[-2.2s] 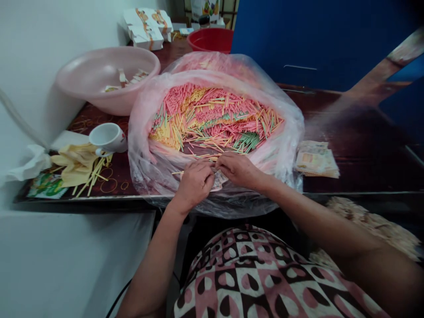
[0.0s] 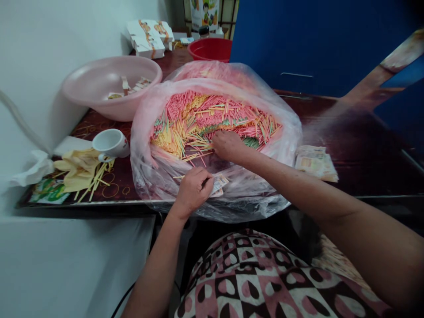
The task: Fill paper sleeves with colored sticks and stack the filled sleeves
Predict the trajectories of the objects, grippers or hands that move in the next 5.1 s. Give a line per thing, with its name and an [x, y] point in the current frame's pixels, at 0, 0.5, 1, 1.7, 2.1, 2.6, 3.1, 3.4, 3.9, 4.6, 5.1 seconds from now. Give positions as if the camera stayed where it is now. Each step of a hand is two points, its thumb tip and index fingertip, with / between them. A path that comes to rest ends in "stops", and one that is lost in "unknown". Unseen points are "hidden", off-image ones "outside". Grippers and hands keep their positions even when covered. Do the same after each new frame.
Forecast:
printed paper sleeve: [218, 182] [217, 181] [207, 168] [208, 164] [210, 166] [211, 163] [210, 160] [211, 151] [231, 152] [309, 159] [308, 163]
bunch of colored sticks: [215, 146] [217, 139] [220, 131] [239, 116] [234, 125] [221, 137] [211, 158] hidden hidden hidden hidden
left hand: [210, 178]/[212, 185] [210, 177]/[212, 184] [202, 164]/[201, 164] [206, 158]/[198, 160] [208, 155]/[202, 158] [208, 152]/[204, 156] unknown

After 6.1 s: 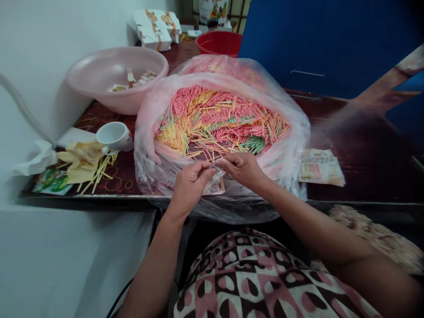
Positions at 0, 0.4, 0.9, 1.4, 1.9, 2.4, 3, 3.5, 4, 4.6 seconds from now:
printed paper sleeve: [213, 174] [214, 168] [215, 168] [214, 173] [215, 172] [208, 161] [222, 157] [209, 142] [208, 143] [194, 137]
bunch of colored sticks: hidden hidden hidden [204, 147] [216, 134] [216, 135] [217, 132] hidden hidden [232, 135]
left hand: [212, 169]/[214, 168] [207, 162]/[209, 166] [209, 164]/[210, 169] [209, 169]/[209, 175] [209, 167]/[211, 172] [201, 160]/[200, 161] [217, 153]/[212, 156] [207, 134]/[201, 139] [203, 138]/[197, 142] [189, 133]/[188, 138]
right hand: [214, 159]/[229, 171] [205, 141]/[204, 143] [207, 147]/[211, 149] [208, 149]/[204, 150] [214, 135]/[217, 143] [210, 136]/[215, 144] [208, 130]/[210, 138] [204, 150]/[213, 158] [208, 148]/[219, 156] [219, 124]/[221, 139]

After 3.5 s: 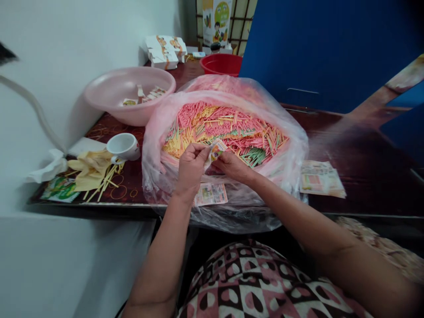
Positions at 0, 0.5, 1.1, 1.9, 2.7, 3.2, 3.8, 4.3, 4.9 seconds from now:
printed paper sleeve: [214, 153] [213, 154] [200, 148] [213, 157] [215, 163] [222, 167] [225, 166] [229, 156] [306, 162]
bunch of colored sticks: hidden hidden [235, 147] [234, 143] [250, 142] [246, 142] [242, 151] hidden hidden
left hand: [212, 146]/[206, 150] [208, 150]/[202, 153] [195, 145]/[193, 149] [207, 152]/[202, 156] [212, 157]/[206, 160] [221, 159]/[214, 161] [223, 160]/[217, 161] [223, 154]/[214, 157] [239, 169]/[230, 158]
right hand: [208, 160]/[217, 168] [212, 159]/[222, 166] [224, 137]/[224, 150] [222, 134]/[223, 143] [238, 135]/[227, 148] [253, 112]/[224, 122] [248, 131]/[219, 139] [224, 152]/[220, 147] [303, 157]/[293, 158]

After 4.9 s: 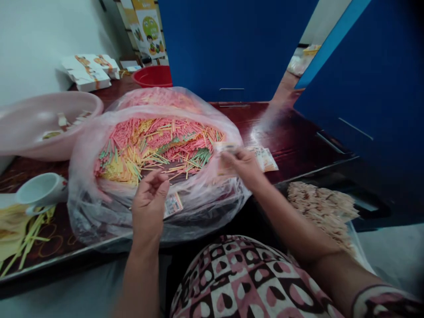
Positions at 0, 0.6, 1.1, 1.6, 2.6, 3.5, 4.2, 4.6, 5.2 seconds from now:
printed paper sleeve: [225, 157] [252, 158] [251, 163] stops
printed paper sleeve: [172, 205] [172, 205] [177, 201] [181, 200] [194, 189] [195, 188] [171, 169] [169, 169] [166, 180]
bunch of colored sticks: hidden hidden hidden hidden hidden [179, 163] hidden hidden [172, 170]
left hand: [171, 181]/[163, 172] [166, 198]/[167, 201] [167, 195]/[166, 193] [173, 194]/[174, 188] [180, 188]/[184, 191] [180, 188]/[183, 190] [154, 170]/[157, 177] [152, 169]/[152, 174] [152, 178]/[147, 182]
right hand: [221, 154]/[220, 156] [245, 152]/[242, 144] [166, 197]/[176, 198] [174, 192]/[187, 199] [184, 173]/[174, 169] [181, 164]/[178, 162] [170, 171]/[171, 173] [164, 163]/[167, 167] [159, 172]/[170, 175]

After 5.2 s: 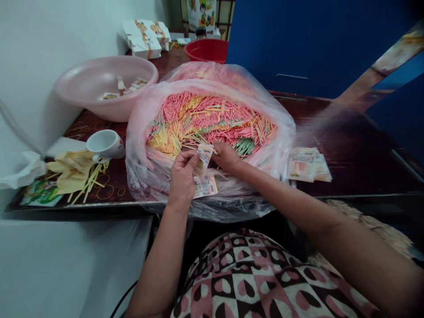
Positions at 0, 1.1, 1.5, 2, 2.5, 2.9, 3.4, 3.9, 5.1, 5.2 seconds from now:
printed paper sleeve: [203, 159] [211, 168] [210, 169] [212, 165] [212, 167] [211, 165] [216, 154] [265, 153] [318, 163] [318, 163]
bunch of colored sticks: [215, 150] [222, 147] [221, 148] [221, 149] [220, 149] [213, 162] hidden hidden hidden hidden
left hand: [200, 153]/[193, 156] [209, 156]/[203, 159] [209, 157]/[203, 159] [208, 157]/[202, 158] [212, 157]/[205, 158] [209, 153]/[202, 155] [215, 154]/[207, 148] [223, 159]/[211, 143] [201, 176]/[200, 182] [203, 178]/[202, 182]
right hand: [202, 149]/[211, 156] [225, 125]/[209, 147] [210, 136]/[203, 156] [222, 126]/[207, 147] [209, 136]/[203, 157] [207, 140]/[198, 136] [212, 150]/[211, 137] [235, 149]/[235, 155] [229, 180]/[228, 185] [212, 185]/[220, 193]

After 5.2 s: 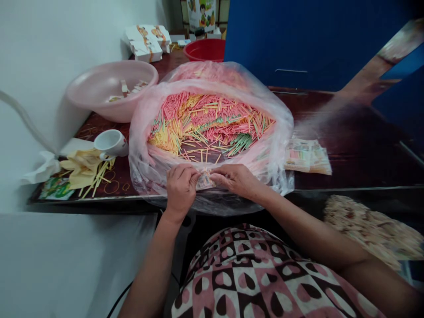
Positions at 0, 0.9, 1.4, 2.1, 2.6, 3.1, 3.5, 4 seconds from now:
printed paper sleeve: [205, 179] [225, 166] [240, 173] [241, 176] [240, 177] [239, 178] [240, 176] [235, 171]
bunch of colored sticks: hidden hidden hidden hidden hidden hidden [237, 152] [234, 135]
left hand: [200, 172]/[199, 176] [219, 160]/[220, 165] [235, 171]/[234, 173] [237, 174]/[237, 178] [237, 174]/[236, 178] [236, 173]/[234, 178] [236, 173]/[235, 178] [228, 165]/[229, 169]
right hand: [207, 177]/[216, 185] [228, 148]/[230, 159] [249, 154]/[241, 149] [241, 153]/[241, 154] [236, 150]/[231, 149] [236, 151]/[235, 151] [240, 153]/[238, 155] [229, 139]/[229, 145]

